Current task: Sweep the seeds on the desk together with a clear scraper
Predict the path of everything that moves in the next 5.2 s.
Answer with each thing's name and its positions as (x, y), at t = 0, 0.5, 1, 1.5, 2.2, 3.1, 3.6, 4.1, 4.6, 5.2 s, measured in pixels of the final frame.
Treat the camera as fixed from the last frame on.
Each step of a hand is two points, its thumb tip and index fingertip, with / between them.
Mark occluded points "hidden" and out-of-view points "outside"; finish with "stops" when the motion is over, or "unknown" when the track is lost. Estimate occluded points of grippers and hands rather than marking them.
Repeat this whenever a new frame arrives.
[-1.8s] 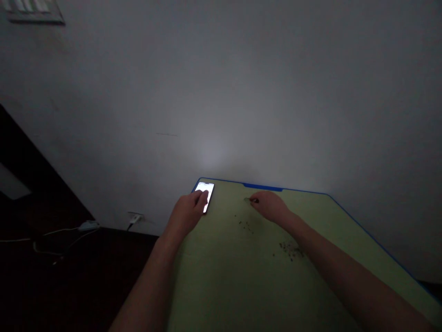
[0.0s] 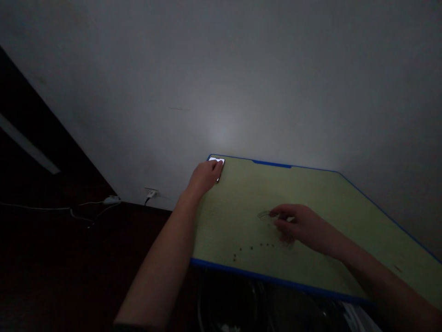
clear plastic scraper: (268, 218) (272, 248) (283, 219) (282, 217) (292, 211) (258, 210) (267, 225) (270, 227) (269, 228) (237, 240)
right hand: (276, 221)/(267, 219) (287, 245)/(274, 240) (292, 221)/(282, 217) (291, 218)/(281, 215) (299, 218)/(292, 212) (264, 212)/(258, 209) (274, 222)/(265, 221) (279, 225)/(269, 224) (277, 225)/(268, 224) (243, 234)/(234, 236)

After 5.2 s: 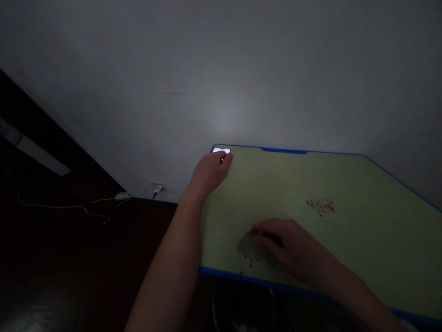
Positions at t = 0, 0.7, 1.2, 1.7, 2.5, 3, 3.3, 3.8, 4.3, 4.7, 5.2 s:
clear plastic scraper: (251, 244) (250, 263) (272, 245) (351, 240) (282, 220) (319, 212) (314, 193) (333, 204) (366, 189) (344, 201) (326, 178)
small dark seeds: (321, 206) (321, 206) (321, 206) (321, 206) (321, 206) (321, 206) (321, 206) (322, 212) (327, 214) (328, 214) (315, 212)
left hand: (232, 154)/(230, 169) (233, 155)/(229, 169) (234, 158)/(228, 171) (238, 165)/(231, 178) (240, 167)/(233, 179) (241, 169)/(234, 183) (244, 171)/(236, 185) stops
right hand: (258, 237)/(248, 239) (258, 253)/(248, 259) (282, 244)/(272, 246) (367, 243)/(355, 247) (284, 214)/(281, 221) (320, 207)/(311, 216) (315, 183)/(307, 191) (347, 201)/(337, 208) (371, 186)/(356, 179) (352, 191)/(343, 187) (327, 175)/(319, 171)

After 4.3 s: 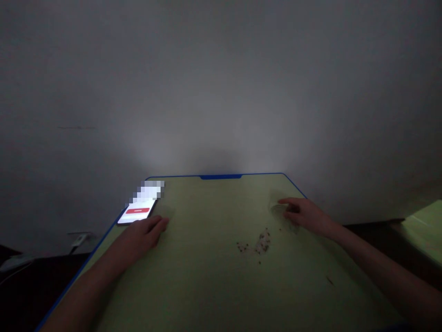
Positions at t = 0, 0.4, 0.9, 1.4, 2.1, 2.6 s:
clear plastic scraper: (283, 214) (270, 228) (255, 207) (242, 218) (260, 237) (248, 237)
small dark seeds: (259, 244) (260, 244) (249, 246) (246, 245) (243, 247) (229, 244)
right hand: (285, 212)/(277, 204) (273, 219)/(269, 213) (254, 206)/(250, 200) (242, 217)/(241, 210) (264, 235)/(258, 226) (249, 235)/(242, 224)

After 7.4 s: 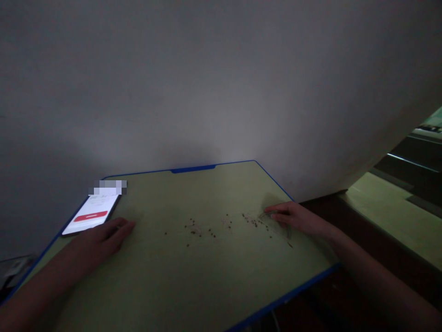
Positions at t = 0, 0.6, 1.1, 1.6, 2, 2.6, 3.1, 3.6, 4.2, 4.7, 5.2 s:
clear plastic scraper: (275, 226) (267, 257) (243, 268) (232, 272) (224, 269) (218, 277) (209, 276) (175, 295) outside (158, 319) (184, 250)
small dark seeds: (227, 227) (224, 230) (214, 240) (211, 239) (209, 240) (212, 239) (210, 239) (207, 243) (211, 240) stops
right hand: (273, 217)/(263, 214) (265, 245)/(257, 238) (242, 255)/(236, 244) (232, 257)/(225, 247) (226, 255)/(218, 247) (221, 263)/(213, 254) (211, 263)/(205, 254) (180, 281)/(169, 276) outside (166, 311)/(160, 316) (187, 248)/(186, 244)

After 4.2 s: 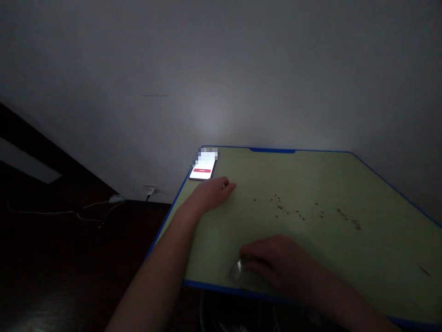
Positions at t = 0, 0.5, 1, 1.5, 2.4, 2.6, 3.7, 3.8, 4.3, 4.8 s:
clear plastic scraper: (240, 268) (256, 250) (274, 212) (277, 195) (329, 203) (370, 222) (285, 181) (300, 182) (306, 197) (355, 193)
small dark seeds: (304, 213) (304, 213) (304, 213) (288, 208) (347, 198) (351, 189) (351, 189) (330, 186) (321, 202) (333, 199)
right hand: (248, 263)/(243, 269) (263, 249)/(257, 250) (279, 211)/(274, 208) (280, 187)/(278, 188) (339, 200)/(337, 207) (372, 218)/(372, 227) (283, 174)/(285, 175) (299, 175)/(300, 178) (316, 186)/(317, 193) (358, 184)/(362, 195)

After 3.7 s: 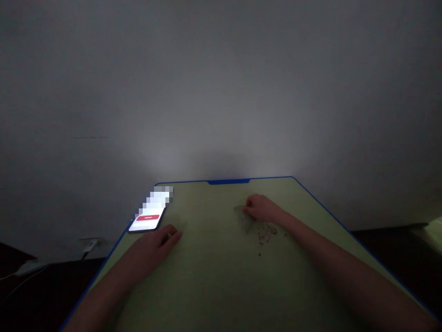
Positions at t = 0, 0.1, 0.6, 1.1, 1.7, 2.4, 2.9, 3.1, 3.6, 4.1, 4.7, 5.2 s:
clear plastic scraper: (244, 217) (257, 215) (262, 233) (301, 222) (271, 206) (259, 207) (212, 192) (195, 204) (189, 239) (225, 220) (221, 234) (214, 242)
small dark seeds: (267, 233) (267, 231) (267, 247) (285, 232) stops
left hand: (181, 233)/(179, 242) (181, 233)/(179, 242) (182, 232)/(178, 240) (182, 233)/(179, 240) (181, 232)/(178, 241) (181, 235)/(179, 242) (146, 215)/(146, 230) (143, 215)/(145, 229) (148, 215)/(150, 229) (150, 215)/(152, 228) (151, 215)/(155, 227) (153, 215)/(157, 226)
right hand: (241, 209)/(244, 209) (255, 208)/(258, 210) (268, 221)/(271, 228) (301, 213)/(307, 223) (274, 202)/(274, 198) (258, 204)/(262, 210) (213, 194)/(214, 192) (194, 206)/(194, 204) (202, 238)/(196, 240) (230, 220)/(225, 220) (227, 232)/(221, 232) (221, 239)/(215, 240)

